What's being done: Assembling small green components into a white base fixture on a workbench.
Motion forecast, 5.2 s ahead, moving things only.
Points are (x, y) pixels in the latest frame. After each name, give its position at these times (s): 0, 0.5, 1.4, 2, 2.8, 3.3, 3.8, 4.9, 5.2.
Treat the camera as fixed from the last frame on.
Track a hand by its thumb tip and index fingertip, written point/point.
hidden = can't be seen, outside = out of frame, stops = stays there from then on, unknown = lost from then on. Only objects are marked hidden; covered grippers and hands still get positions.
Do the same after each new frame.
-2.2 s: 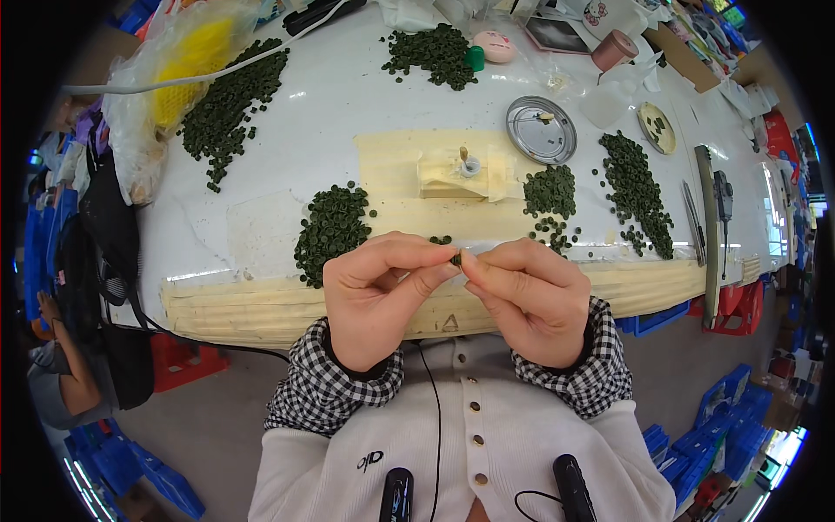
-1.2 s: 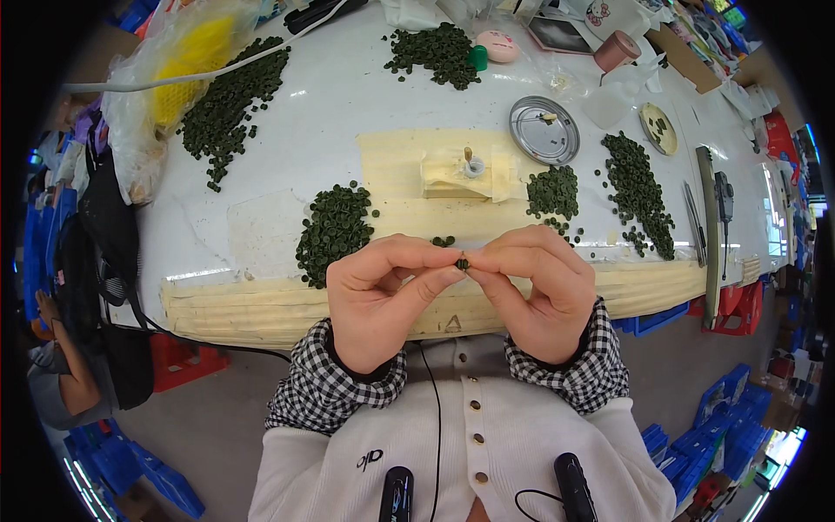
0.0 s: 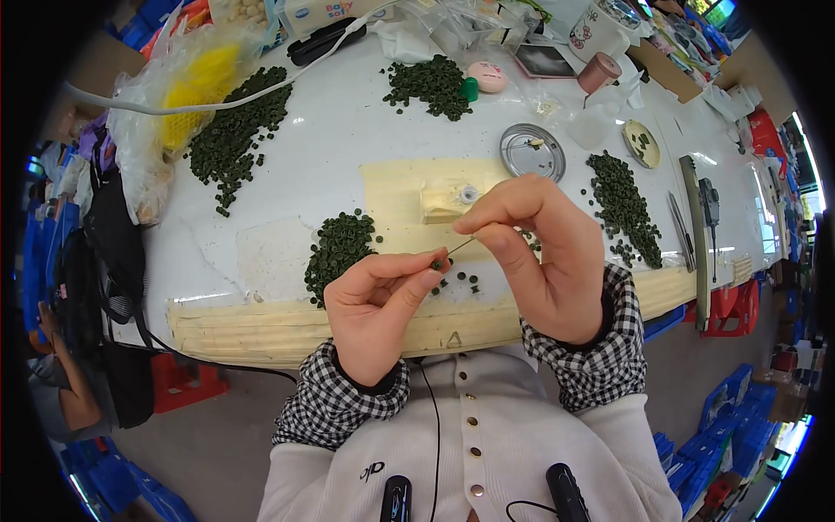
thin needle applicator with tan handle: (463, 244) (460, 251) (480, 189) stops
small green wheel assembly: (436, 265) (436, 266) (447, 267) (449, 275) (450, 276) (451, 274) (454, 279) stops
left hand: (427, 279)/(426, 257) (427, 281)/(426, 256) (434, 284)/(434, 261) (439, 288)/(441, 269) (439, 291)/(437, 269) (439, 293)/(440, 271) (441, 293)/(443, 274) stops
right hand: (480, 230)/(487, 217) (465, 241)/(470, 232) (469, 278)/(467, 259) (467, 284)/(464, 264) (467, 283)/(463, 265) (467, 282)/(464, 262) (473, 290)/(466, 269) (473, 290)/(468, 269) (477, 293)/(473, 269)

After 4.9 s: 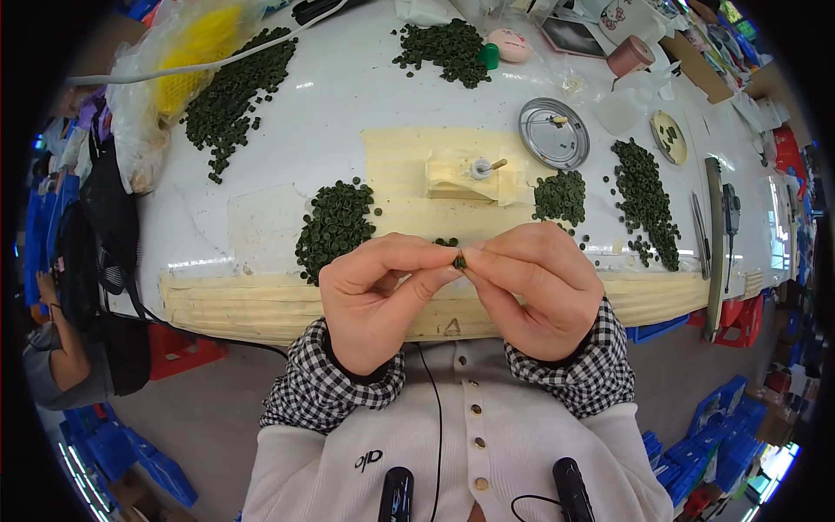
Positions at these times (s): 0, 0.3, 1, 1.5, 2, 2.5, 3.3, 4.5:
left hand: (444, 277)/(448, 256) (446, 278)/(450, 258) (442, 275)/(444, 254) (447, 280)/(450, 254) (444, 275)/(451, 245) (445, 275)/(451, 248) (451, 277)/(450, 259) (355, 284)/(347, 270)
right hand: (479, 277)/(476, 254) (484, 280)/(482, 255) (475, 272)/(472, 251) (476, 273)/(474, 253) (480, 271)/(475, 249) (478, 271)/(473, 249) (479, 270)/(475, 249) (547, 250)/(558, 249)

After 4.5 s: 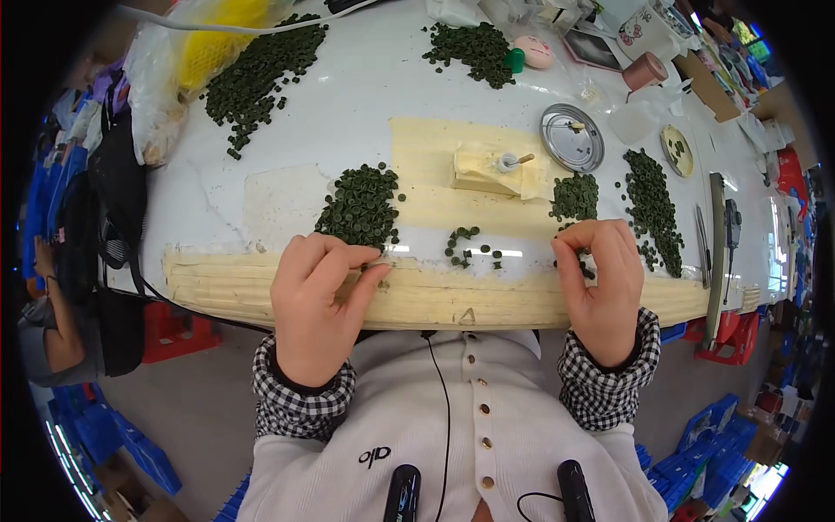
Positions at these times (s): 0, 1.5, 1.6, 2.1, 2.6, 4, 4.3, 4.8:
small green wheel piece: hidden (439, 236) (439, 236) (449, 243) (461, 250) (496, 265) (496, 263) (488, 259)
small green disc: hidden hidden hidden (524, 254) (521, 254) (504, 259) (503, 257) (494, 257)
left hand: (372, 269)/(367, 252) (423, 247)/(426, 232) (423, 243)/(427, 230) (436, 248)/(445, 234) (447, 262)/(452, 244) (481, 280)/(487, 254) (479, 278)/(488, 253) (468, 259)/(483, 247)
right hand: (561, 247)/(573, 245) (522, 268)/(515, 251) (522, 269)/(516, 250) (526, 263)/(521, 248) (525, 263)/(517, 250) (507, 271)/(506, 252) (506, 272)/(504, 253) (500, 285)/(499, 256)

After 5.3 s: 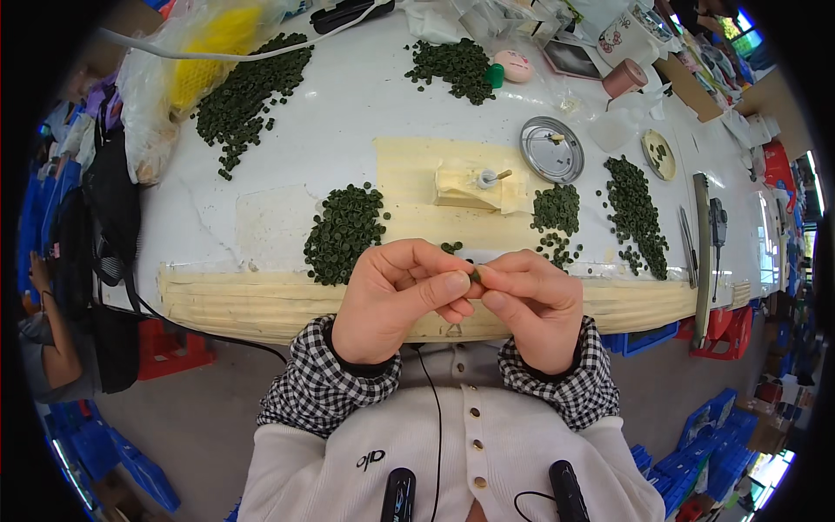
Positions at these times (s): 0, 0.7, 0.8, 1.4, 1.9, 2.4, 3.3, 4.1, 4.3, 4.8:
thin needle applicator with tan handle: (502, 175) (502, 175) (502, 175) (502, 175) (502, 175) (502, 175) (521, 203) (501, 216) (513, 171) (499, 167)
small green wheel piece: (472, 277) (467, 268) (464, 267) (462, 264) (463, 265) (468, 241) (451, 228) (456, 233) (453, 232) (447, 234)
small green disc: (476, 275) (471, 268) (469, 267) (466, 264) (466, 265) (471, 242) (454, 228) (459, 233) (456, 233) (450, 235)
left hand: (449, 275)/(462, 267) (451, 280)/(460, 258) (448, 279)/(454, 257) (447, 279)/(452, 256) (446, 277)/(456, 259) (452, 256)/(457, 231) (440, 244)/(440, 217) (443, 247)/(445, 224) (441, 247)/(443, 224) (437, 248)/(438, 226)
right hand: (482, 301)/(477, 273) (482, 294)/(471, 263) (481, 297)/(470, 263) (481, 294)/(470, 259) (479, 295)/(467, 263) (540, 207)/(547, 170) (542, 200)/(557, 183) (509, 216)/(516, 199) (531, 172)/(540, 164) (498, 232)/(508, 203)

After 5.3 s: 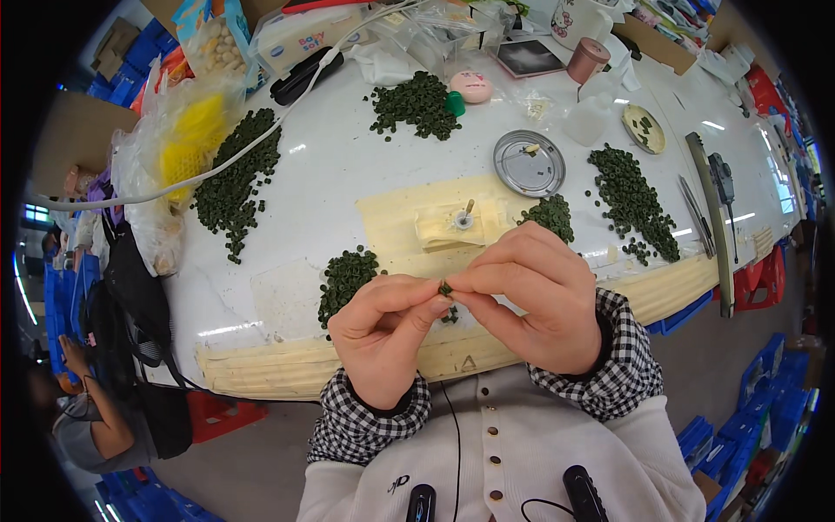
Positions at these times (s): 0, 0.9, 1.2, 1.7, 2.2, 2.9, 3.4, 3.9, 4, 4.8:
left hand: (440, 304)/(436, 287) (437, 300)/(433, 280) (434, 297)/(432, 277) (438, 300)/(436, 277) (439, 300)/(437, 280) (439, 300)/(438, 274) (444, 301)/(446, 280) (420, 302)/(430, 283) (400, 308)/(400, 289) (395, 316)/(391, 313)
right hand: (468, 296)/(466, 277) (469, 299)/(458, 276) (470, 305)/(449, 279) (468, 307)/(450, 285) (473, 308)/(450, 285) (474, 307)/(454, 280) (510, 285)/(501, 262) (544, 276)/(550, 269) (542, 272)/(548, 267) (534, 272)/(541, 267)

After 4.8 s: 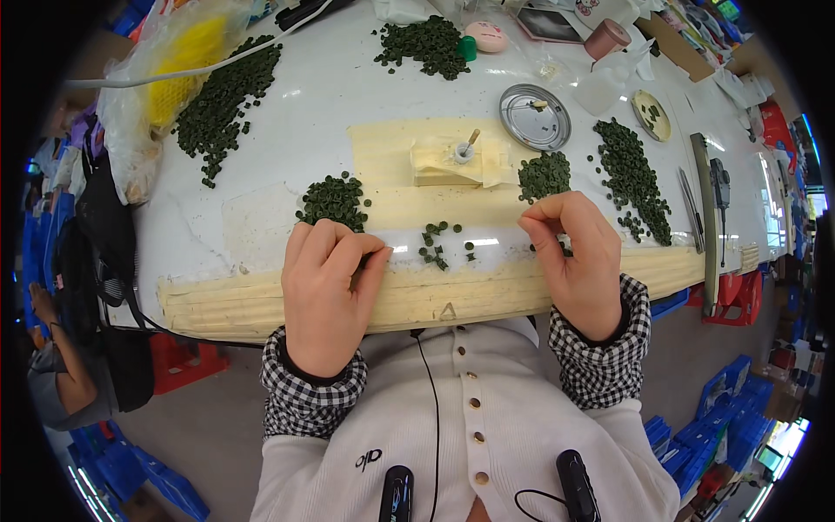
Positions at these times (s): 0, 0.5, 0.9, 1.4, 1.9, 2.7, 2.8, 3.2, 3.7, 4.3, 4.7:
small green wheel piece: hidden hidden (432, 243) (431, 248) (439, 253) (443, 256) (442, 256) (439, 254) (435, 252) (448, 259) (453, 263)
small green disc: hidden hidden hidden (472, 243) (445, 251) (448, 255) (447, 255) (447, 256) (465, 249) (465, 253) (459, 261)
left hand: (374, 254)/(370, 248) (401, 257)/(412, 236) (422, 258)/(426, 227) (425, 265)/(422, 239) (433, 273)/(427, 248) (435, 276)/(432, 255) (434, 276)/(430, 258) unknown
right hand: (529, 224)/(537, 220) (490, 258)/(486, 237) (481, 258)/(477, 240) (475, 257)/(467, 231) (462, 257)/(455, 234) (466, 264)/(457, 242) (468, 265)/(459, 242) (465, 269)/(460, 244) (475, 255)/(464, 231) (469, 263)/(465, 240) (465, 263)/(459, 245)

